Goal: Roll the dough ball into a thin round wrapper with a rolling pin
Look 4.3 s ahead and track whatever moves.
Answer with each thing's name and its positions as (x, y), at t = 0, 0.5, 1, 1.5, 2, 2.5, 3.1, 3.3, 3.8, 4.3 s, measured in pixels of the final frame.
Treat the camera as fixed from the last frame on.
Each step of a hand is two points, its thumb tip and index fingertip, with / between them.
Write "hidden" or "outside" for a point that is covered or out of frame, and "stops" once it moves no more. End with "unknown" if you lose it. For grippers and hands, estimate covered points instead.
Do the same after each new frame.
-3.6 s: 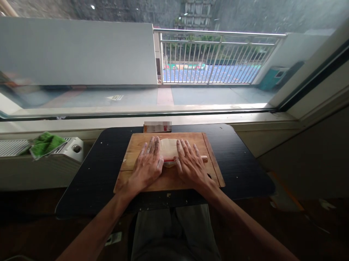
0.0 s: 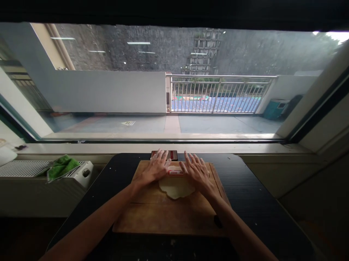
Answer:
wooden rolling pin with red label: (176, 172) (176, 170) (175, 171) (176, 164) (177, 171) (177, 164) (176, 164) (176, 164) (176, 165) (176, 169)
left hand: (167, 163)/(169, 156) (168, 156)/(168, 148) unknown
right hand: (182, 165)/(184, 153) (181, 158)/(183, 148) (179, 162)/(181, 152) (181, 152)/(179, 144) (180, 159)/(182, 150) (180, 152)/(181, 145) (178, 151)/(180, 142) (178, 152)/(179, 144) (176, 152)/(177, 144) (176, 160)/(178, 150)

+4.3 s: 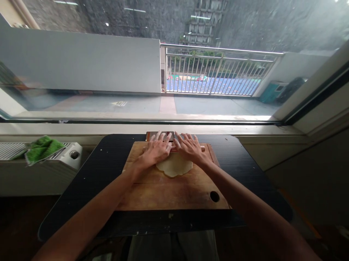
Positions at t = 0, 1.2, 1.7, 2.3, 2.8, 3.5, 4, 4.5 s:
wooden rolling pin with red label: (173, 149) (173, 153) (173, 147) (174, 156) (174, 151) (174, 148) (175, 167) (173, 154)
left hand: (169, 143)/(170, 134) (166, 150)/(165, 139) (166, 140)/(164, 134) (170, 154)/(170, 143) (172, 144)/(168, 136) (171, 143)/(167, 136) (167, 170)/(169, 156) (170, 146)/(168, 142)
right hand: (174, 140)/(175, 130) (175, 146)/(179, 139) (174, 137)/(178, 131) (177, 158)/(179, 144) (175, 145)/(176, 138) (175, 143)/(176, 137) (180, 177)/(179, 159) (175, 148)/(176, 147)

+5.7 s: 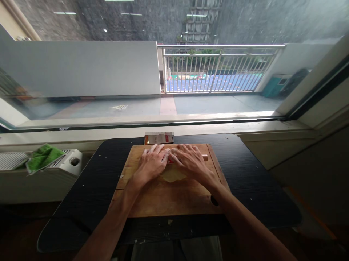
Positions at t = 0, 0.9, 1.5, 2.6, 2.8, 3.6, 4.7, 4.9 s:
right hand: (170, 154)/(171, 153) (170, 155)/(168, 153) (170, 153)/(168, 152) (177, 157)/(180, 146) (176, 158)/(179, 149) (172, 156)/(173, 150) (171, 156)/(172, 151) (171, 157)/(175, 147)

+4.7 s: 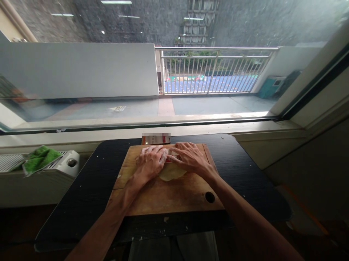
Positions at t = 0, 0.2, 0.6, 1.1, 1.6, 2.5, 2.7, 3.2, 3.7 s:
wooden rolling pin with red label: (170, 159) (170, 159) (170, 159) (170, 159) (168, 161) (167, 164) (167, 162) (188, 144) (187, 149)
left hand: (165, 153)/(167, 151) (166, 152)/(168, 148) (167, 152)/(169, 150) (166, 153)/(167, 150) (157, 156)/(159, 149) (159, 161)/(160, 150) (156, 150)/(159, 146) (156, 151)/(158, 146) (164, 153)/(161, 150)
right hand: (167, 156)/(168, 151) (167, 156)/(171, 147) (167, 157)/(171, 150) (172, 155)/(170, 148) (174, 160)/(173, 148) (176, 167)/(172, 155) (182, 163)/(174, 158) (189, 155)/(191, 153) (183, 161)/(186, 157)

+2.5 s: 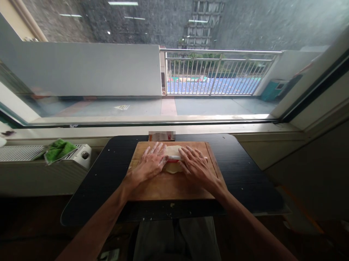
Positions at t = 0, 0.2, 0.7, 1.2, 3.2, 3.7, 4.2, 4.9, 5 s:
wooden rolling pin with red label: (173, 159) (173, 157) (193, 142) (192, 147) (193, 145) (191, 148) (184, 141) (175, 142) (175, 141)
flat round dough sheet: (174, 159) (174, 159) (174, 159) (175, 159) (178, 166) (173, 162) (174, 164) stops
left hand: (166, 156)/(167, 146) (164, 146)/(166, 142) (163, 147)/(165, 143) (171, 149)/(167, 147) unknown
right hand: (181, 162)/(178, 151) (187, 159)/(179, 154) (193, 152)/(195, 150) (188, 157)/(190, 153) (188, 154)/(186, 146) (184, 159)/(184, 150) (179, 151)/(179, 144) (170, 152)/(173, 147) (170, 152)/(173, 147)

